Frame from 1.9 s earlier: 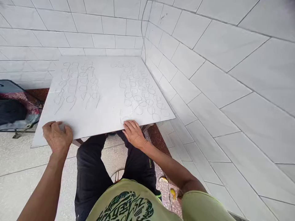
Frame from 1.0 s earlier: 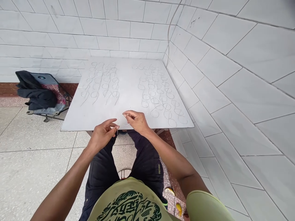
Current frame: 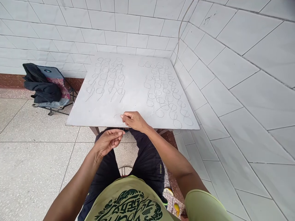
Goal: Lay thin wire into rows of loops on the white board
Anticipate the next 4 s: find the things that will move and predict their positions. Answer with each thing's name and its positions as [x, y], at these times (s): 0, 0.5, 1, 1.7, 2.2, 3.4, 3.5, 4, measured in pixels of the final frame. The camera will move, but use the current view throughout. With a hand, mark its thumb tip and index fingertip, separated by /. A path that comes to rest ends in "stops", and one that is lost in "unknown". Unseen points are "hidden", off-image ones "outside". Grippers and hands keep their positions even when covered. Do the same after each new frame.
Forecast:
thin wire loop with tail: [118, 119] [116, 117] [117, 116] [111, 117] [110, 118] [87, 107] [86, 104] [86, 103]
left hand: [123, 133]/[125, 133] [126, 132]/[128, 132] [116, 129]/[115, 125] [111, 132]/[115, 129] [112, 134]/[116, 132] [84, 109]/[87, 114] [82, 105]/[85, 110] [86, 108]/[87, 110]
right hand: [121, 116]/[124, 123] [119, 114]/[123, 121] [118, 116]/[124, 123] [111, 112]/[116, 118] [111, 113]/[116, 119] [105, 108]/[105, 116] [108, 111]/[109, 119] [111, 114]/[111, 121]

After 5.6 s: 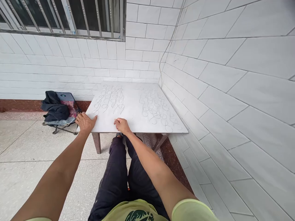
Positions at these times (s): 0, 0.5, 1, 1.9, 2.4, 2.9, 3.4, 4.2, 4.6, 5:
thin wire loop with tail: [153, 121] [153, 121] [151, 121] [145, 124] [144, 124] [141, 125] [134, 121] [134, 127] [133, 131] [132, 132]
left hand: [96, 115]/[84, 114] [97, 113]/[85, 112] [99, 113]/[88, 106] [141, 126]/[140, 125] [142, 133]/[144, 128] [139, 131]/[143, 131] [133, 124]/[132, 125] [130, 124]/[130, 123] [131, 124]/[133, 127] [130, 125]/[131, 127]
right hand: [114, 120]/[115, 125] [116, 121]/[119, 125] [149, 125]/[151, 119] [147, 136]/[143, 127] [147, 136]/[143, 128] [148, 134]/[143, 127] [142, 126]/[142, 121] [141, 130]/[140, 131] [136, 134]/[134, 135] [136, 134]/[134, 136]

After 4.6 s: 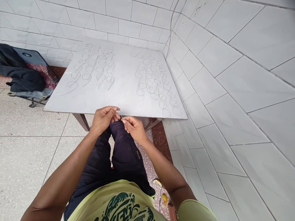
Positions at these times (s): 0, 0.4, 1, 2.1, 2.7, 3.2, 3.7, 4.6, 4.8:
thin wire loop with tail: [121, 117] [120, 118] [118, 118] [114, 107] [111, 109] [82, 91] [82, 89] [84, 84] [84, 84]
thin wire loop with tail: [140, 92] [140, 92] [140, 92] [140, 92] [140, 92] [140, 92] [140, 92] [131, 100] [128, 107]
left hand: [118, 108]/[121, 111] [116, 108]/[119, 111] [117, 110]/[117, 115] [116, 122]/[118, 117] [112, 123]/[114, 128] [82, 97]/[82, 99] [84, 95]/[80, 97] [85, 101]/[81, 97] [86, 103]/[82, 98]
right hand: [123, 121]/[121, 122] [124, 121]/[121, 122] [120, 111]/[122, 118] [120, 107]/[121, 110] [117, 104]/[119, 108] [117, 105]/[117, 109] [118, 105]/[118, 108] [127, 114]/[130, 105] [130, 118]/[127, 113]

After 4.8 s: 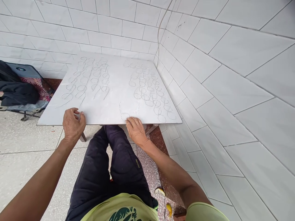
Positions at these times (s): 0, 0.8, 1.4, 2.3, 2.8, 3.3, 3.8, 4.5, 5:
thin wire loop with tail: [124, 115] [113, 121] [107, 113] [92, 98] [92, 95] stops
thin wire loop with tail: [137, 95] [137, 95] [137, 95] [137, 95] [138, 94] [124, 111] [123, 119] [114, 111] [101, 97]
left hand: [82, 114]/[78, 110] [104, 120]/[111, 124] [102, 125]/[105, 127] [94, 106]/[92, 105] [101, 114]/[100, 115] [100, 119]/[101, 118] [112, 123]/[115, 114] [111, 118]/[112, 119] [101, 105]/[104, 106]
right hand: [127, 126]/[124, 121] [118, 110]/[118, 112] [112, 110]/[111, 109] [122, 108]/[121, 114] [131, 99]/[133, 93] [125, 123]/[124, 116] [130, 127]/[124, 124] [123, 112]/[118, 111] [125, 110]/[121, 110]

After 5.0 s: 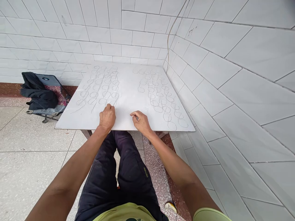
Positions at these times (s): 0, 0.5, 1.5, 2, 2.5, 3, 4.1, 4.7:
thin wire loop with tail: [158, 109] [158, 109] [141, 124] [138, 125] [134, 121] [133, 128] [130, 138] [125, 128]
left hand: [112, 111]/[114, 111] [115, 110]/[115, 107] [132, 130]/[136, 121] [136, 129]/[139, 124] [131, 127]/[131, 126] [132, 140]/[131, 134] [132, 140]/[131, 138] [125, 140]/[126, 132]
right hand: [134, 116]/[130, 116] [142, 112]/[139, 107] [143, 133]/[138, 129] [142, 128]/[137, 127] [142, 123]/[138, 126] [136, 126]/[135, 130] [134, 129]/[133, 133] [128, 129]/[128, 134]

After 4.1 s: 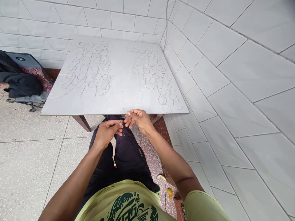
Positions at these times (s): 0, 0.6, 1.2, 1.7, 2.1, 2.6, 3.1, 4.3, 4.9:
thin wire loop with tail: [123, 122] [117, 112] [63, 99] [60, 98] [60, 100] [61, 96] stops
thin wire loop with tail: [166, 109] [166, 109] [166, 109] [166, 109] [166, 109] [166, 109] [165, 108] [123, 107] [87, 115]
thin wire loop with tail: [162, 100] [162, 100] [162, 100] [162, 100] [162, 100] [162, 100] [162, 100] [142, 100] [142, 104]
left hand: [124, 123]/[124, 122] [117, 124]/[119, 116] [65, 98]/[65, 100] [58, 97]/[56, 101] [64, 107]/[58, 104] [89, 128]/[89, 117] [100, 128]/[101, 119] [110, 115]/[106, 109] [82, 118]/[88, 117]
right hand: [127, 112]/[126, 117] [120, 112]/[120, 118] [121, 100]/[120, 107] [126, 100]/[125, 106] [126, 101]/[125, 107] [130, 107]/[127, 109] [165, 116]/[162, 110] [130, 104]/[127, 103] [120, 104]/[116, 106]

